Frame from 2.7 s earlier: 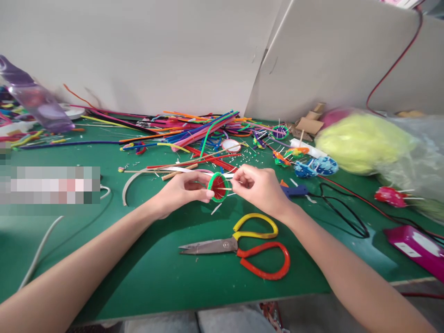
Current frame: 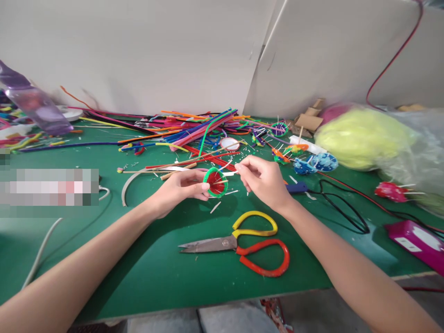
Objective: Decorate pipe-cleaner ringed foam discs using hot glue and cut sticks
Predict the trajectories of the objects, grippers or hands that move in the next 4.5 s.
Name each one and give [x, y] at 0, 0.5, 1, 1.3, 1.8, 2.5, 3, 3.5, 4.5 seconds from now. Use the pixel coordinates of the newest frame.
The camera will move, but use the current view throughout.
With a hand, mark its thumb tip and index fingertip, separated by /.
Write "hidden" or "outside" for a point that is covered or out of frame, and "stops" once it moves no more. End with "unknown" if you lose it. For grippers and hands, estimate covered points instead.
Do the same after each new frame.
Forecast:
red foam disc with green pipe-cleaner ring: [215, 183] [213, 179] [217, 185] [217, 185] [217, 186] [219, 193] [219, 192] [215, 180] [217, 184]
short white cut stick: [224, 167] [222, 162] [225, 177] [225, 177] [226, 176] [228, 177] [227, 177] [224, 163] [226, 167]
left hand: [212, 185]/[215, 177] [210, 182]/[212, 178] [212, 191]/[216, 181] [213, 193]/[217, 182] [213, 192]/[216, 182] [214, 197]/[220, 187] [215, 194]/[219, 188] [211, 184]/[214, 176] [213, 187]/[216, 177]
right hand: [235, 166]/[242, 178] [238, 167]/[237, 170] [230, 175]/[234, 182] [230, 176]/[234, 182] [231, 175]/[233, 178] [231, 174]/[232, 181] [231, 172]/[232, 174] [229, 172]/[233, 172] [230, 174]/[234, 180]

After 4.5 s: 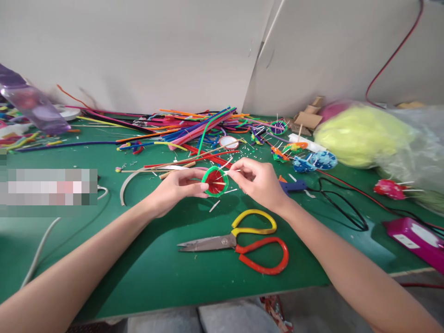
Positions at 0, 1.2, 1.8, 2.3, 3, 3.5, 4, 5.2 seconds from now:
red foam disc with green pipe-cleaner ring: [215, 182] [216, 185] [217, 186] [216, 185] [213, 180] [215, 182] [215, 183] [209, 175]
blue hot glue gun: [288, 186] [288, 186] [288, 186] [280, 183] [291, 164] [278, 173] [274, 175] [289, 186]
right hand: [229, 172]/[232, 178] [224, 178]/[227, 186] [291, 180]/[283, 176] [283, 190]/[274, 179] [300, 181]/[279, 188] [290, 187]/[271, 190] [289, 189]/[273, 190] [236, 192]/[235, 195]

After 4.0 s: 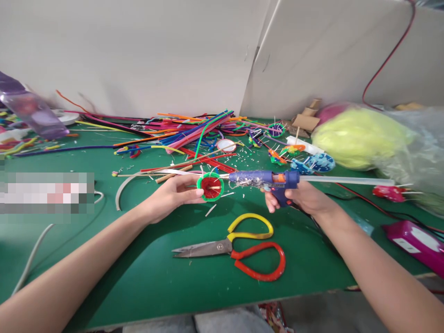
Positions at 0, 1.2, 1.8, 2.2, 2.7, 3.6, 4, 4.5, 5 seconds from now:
red foam disc with green pipe-cleaner ring: [211, 188] [205, 180] [207, 184] [211, 190] [212, 191] [214, 193] stops
blue hot glue gun: [266, 181] [284, 192] stops
short white cut stick: [228, 194] [224, 196] [226, 185] [228, 175] [225, 184] stops
left hand: [206, 191]/[211, 181] [201, 184]/[206, 178] [204, 188]/[210, 180] [208, 193]/[212, 185] [209, 196]/[213, 189] [211, 198]/[214, 190] [211, 199]/[214, 191] stops
right hand: [284, 194]/[269, 195] [232, 196]/[232, 200] [234, 182]/[235, 185] [232, 173]/[235, 181] [230, 185]/[234, 189] [231, 187]/[236, 191] stops

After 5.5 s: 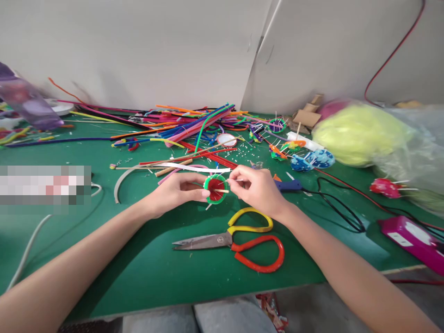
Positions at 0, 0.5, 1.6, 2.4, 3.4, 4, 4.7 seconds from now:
right hand: [230, 182]/[234, 187] [230, 184]/[232, 188] [231, 184]/[232, 188] [230, 184]/[231, 186] [230, 184]/[233, 188] [229, 183]/[232, 186] [234, 172]/[237, 177]

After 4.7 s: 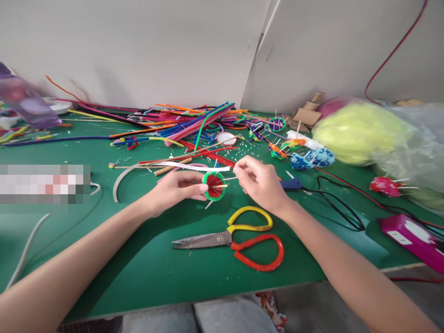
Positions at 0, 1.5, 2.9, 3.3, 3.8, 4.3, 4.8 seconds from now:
left hand: [212, 187]/[213, 186] [212, 188]/[216, 182] [212, 188]/[215, 182] [212, 188]/[215, 181] [212, 188]/[214, 183] [212, 188]/[214, 183] [211, 188]/[214, 177]
right hand: [234, 171]/[237, 176] [229, 179]/[231, 183] [229, 178]/[231, 181] [229, 179]/[232, 181] [229, 177]/[232, 179] [230, 176]/[231, 178] [231, 173]/[232, 176]

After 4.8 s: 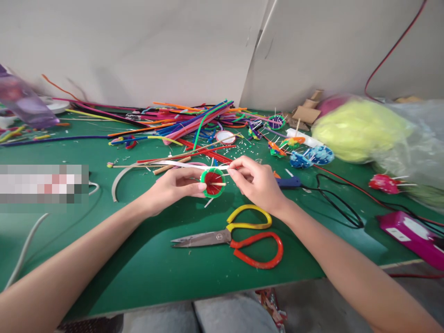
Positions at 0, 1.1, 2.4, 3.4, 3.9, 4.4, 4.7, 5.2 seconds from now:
blue hot glue gun: [284, 182] [284, 182] [284, 182] [284, 182] [284, 182] [294, 159] [302, 170] [276, 180]
left hand: [209, 186]/[213, 176] [210, 190]/[215, 178] [210, 191]/[213, 185] [209, 189]/[212, 185] [208, 185]/[210, 186] [205, 179]/[210, 177] [202, 175]/[209, 174] [204, 175]/[210, 173]
right hand: [230, 172]/[230, 174] [223, 183]/[230, 192] [228, 176]/[230, 181] [237, 164]/[236, 164] [282, 184]/[268, 173] [305, 168]/[276, 164] [321, 182]/[285, 189] [299, 190]/[277, 202]

